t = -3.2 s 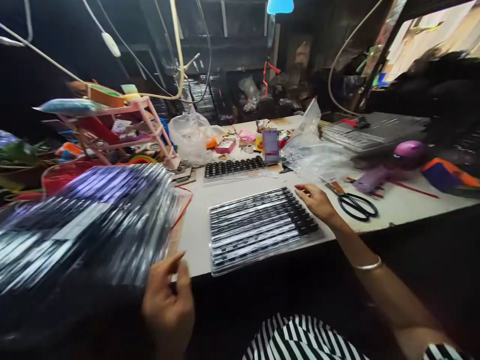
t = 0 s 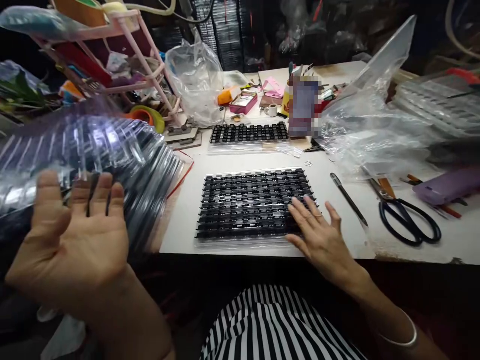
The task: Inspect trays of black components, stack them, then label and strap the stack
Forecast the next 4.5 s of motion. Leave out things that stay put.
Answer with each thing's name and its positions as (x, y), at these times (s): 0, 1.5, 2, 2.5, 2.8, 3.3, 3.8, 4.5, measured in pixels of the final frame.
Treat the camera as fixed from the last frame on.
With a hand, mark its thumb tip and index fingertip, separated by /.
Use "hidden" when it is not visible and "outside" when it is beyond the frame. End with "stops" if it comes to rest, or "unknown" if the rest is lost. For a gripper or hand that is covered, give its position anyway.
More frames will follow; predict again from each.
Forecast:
clear tray of black components: (257, 207) (258, 214) (262, 246) (268, 242) (257, 229) (256, 227) (261, 225) (253, 223)
clear ribbed plastic tray lid: (71, 160) (95, 152) stops
left hand: (81, 214)/(55, 172) (194, 241)/(193, 223) (175, 261)/(177, 246) (190, 234)/(189, 226) (189, 224)/(190, 212) (186, 212)/(203, 200) (189, 213)/(206, 198) (190, 214)/(191, 204)
right hand: (282, 238)/(282, 209) (323, 226)/(321, 208) (354, 266)/(348, 245) (342, 226)/(341, 215) (338, 213)/(334, 202) (326, 203)/(308, 196) (330, 207)/(311, 194) (319, 201)/(301, 196)

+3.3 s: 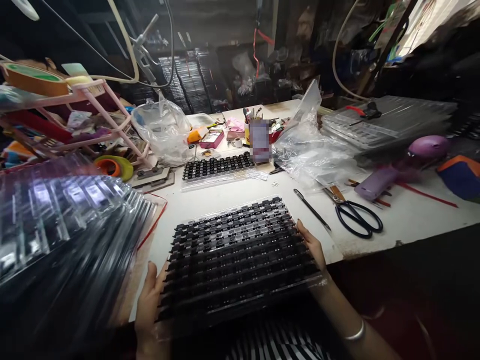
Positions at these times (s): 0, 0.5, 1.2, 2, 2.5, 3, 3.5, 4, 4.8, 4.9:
clear tray of black components: (236, 259) (241, 257) (233, 253) (245, 252) (239, 244) (234, 245) (230, 246) (231, 245) (234, 239) (230, 238)
left hand: (160, 262)/(179, 242) (164, 262)/(182, 240) (165, 262)/(167, 250) (164, 260)/(177, 250) (162, 265)/(175, 244) (168, 271)/(167, 254) (163, 270)/(162, 255) (165, 270)/(163, 253) (169, 263)/(171, 246) (159, 262)/(158, 248)
right hand: (292, 220)/(276, 217) (295, 223)/(278, 215) (287, 219)/(272, 217) (298, 242)/(298, 225) (297, 226)/(290, 221) (284, 222)/(272, 221) (285, 221)/(268, 220) (287, 220)/(271, 218) (294, 226)/(286, 218) (298, 226)/(295, 214)

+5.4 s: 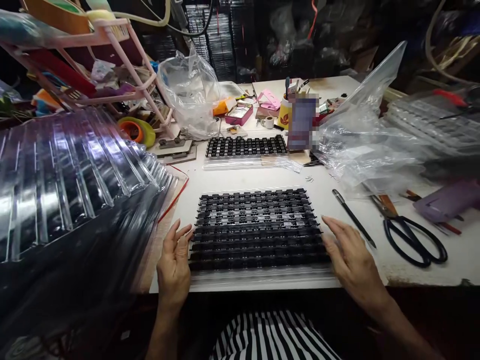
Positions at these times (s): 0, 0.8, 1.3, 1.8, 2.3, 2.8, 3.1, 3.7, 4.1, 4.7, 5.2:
small black component with metal pins: hidden (263, 211) (277, 264) (295, 263) (273, 263) (277, 259) (276, 260) (280, 268) (280, 272) (297, 311) (278, 269)
orange utility knife: (387, 204) (387, 204) (387, 204) (385, 199) (396, 194) (347, 248) (286, 268) (295, 277) (290, 279) (321, 324) (347, 260)
left hand: (185, 238)/(179, 222) (175, 244)/(184, 234) (267, 280)/(273, 256) (289, 269)/(292, 259) (273, 271)/(269, 253) (273, 263)/(273, 249) (273, 267)/(272, 252) (276, 280)/(275, 260) (274, 284)/(276, 264) (302, 322)/(302, 300) (282, 281)/(282, 260)
right hand: (321, 239)/(317, 218) (263, 211)/(265, 211) (288, 268)/(287, 265) (391, 215)/(380, 214) (392, 195)/(399, 201) (363, 266)/(348, 254) (300, 284)/(284, 267) (292, 290)/(283, 264) (292, 290)/(290, 297) (317, 316)/(296, 305) (345, 258)/(332, 241)

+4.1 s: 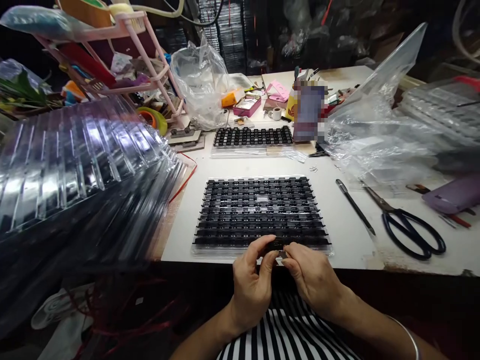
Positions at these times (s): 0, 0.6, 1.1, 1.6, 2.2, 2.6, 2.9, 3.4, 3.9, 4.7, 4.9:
small black component with metal pins: (277, 245) (289, 275) (275, 243) (270, 239) (276, 246) (277, 243) (277, 243) stops
orange utility knife: (287, 257) (332, 294) (358, 243) (333, 248) (307, 260) (303, 257) (300, 256) (298, 254) stops
small black square cap: hidden hidden (332, 227) (356, 221) stops
left hand: (271, 255)/(274, 238) (292, 283)/(295, 268) (278, 252)/(279, 235) (265, 234)/(272, 231) (273, 241)/(279, 236) (272, 240)/(281, 235) (272, 240)/(281, 236) (270, 239)/(279, 233) stops
right hand: (287, 260)/(285, 268) (306, 279)/(288, 267) (339, 237)/(328, 221) (325, 255)/(313, 232) (302, 264)/(292, 260) (299, 262)/(290, 258) (297, 260)/(288, 256) (296, 257)/(287, 255) stops

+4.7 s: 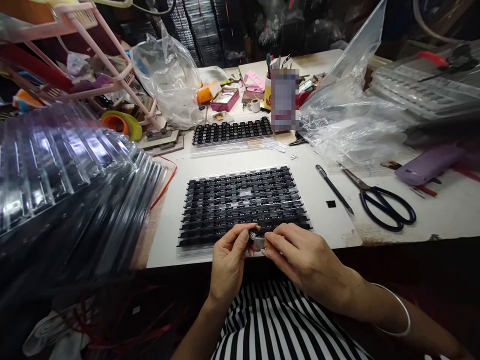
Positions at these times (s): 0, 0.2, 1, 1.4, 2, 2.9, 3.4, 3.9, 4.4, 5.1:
small black component with metal pins: (253, 235) (253, 235) (254, 236) (254, 236) (255, 236) (256, 236) (255, 234) (262, 237) (263, 245) (245, 229)
orange utility knife: (266, 243) (266, 243) (266, 245) (267, 244) (267, 243) (268, 243) (273, 246) (274, 243) (275, 249) (298, 209)
left hand: (248, 232)/(255, 225) (248, 232)/(255, 226) (247, 233)/(255, 226) (249, 239)/(256, 227) (251, 239)/(258, 226) (255, 238)/(258, 225) (254, 236)/(257, 224) (261, 240)/(269, 232) (267, 245)/(278, 239) (250, 235)/(248, 218)
right hand: (271, 246)/(266, 246) (270, 246)/(266, 247) (269, 249)/(262, 245) (269, 248)/(262, 243) (270, 248)/(262, 241) (269, 245)/(261, 239) (276, 251)/(270, 252) (280, 242)/(271, 238) (283, 250)/(261, 237) (297, 163)/(289, 158)

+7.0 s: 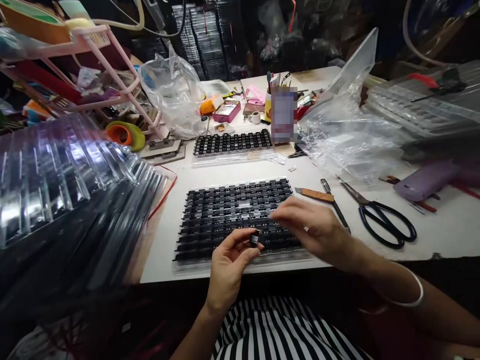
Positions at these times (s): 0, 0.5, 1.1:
small black component with metal pins: (254, 240) (259, 251) (261, 255)
left hand: (258, 248)/(254, 230) (265, 258)/(261, 242) (264, 262)/(262, 247)
right hand: (284, 215)/(275, 218) (271, 250)/(271, 259) (271, 262)/(266, 268)

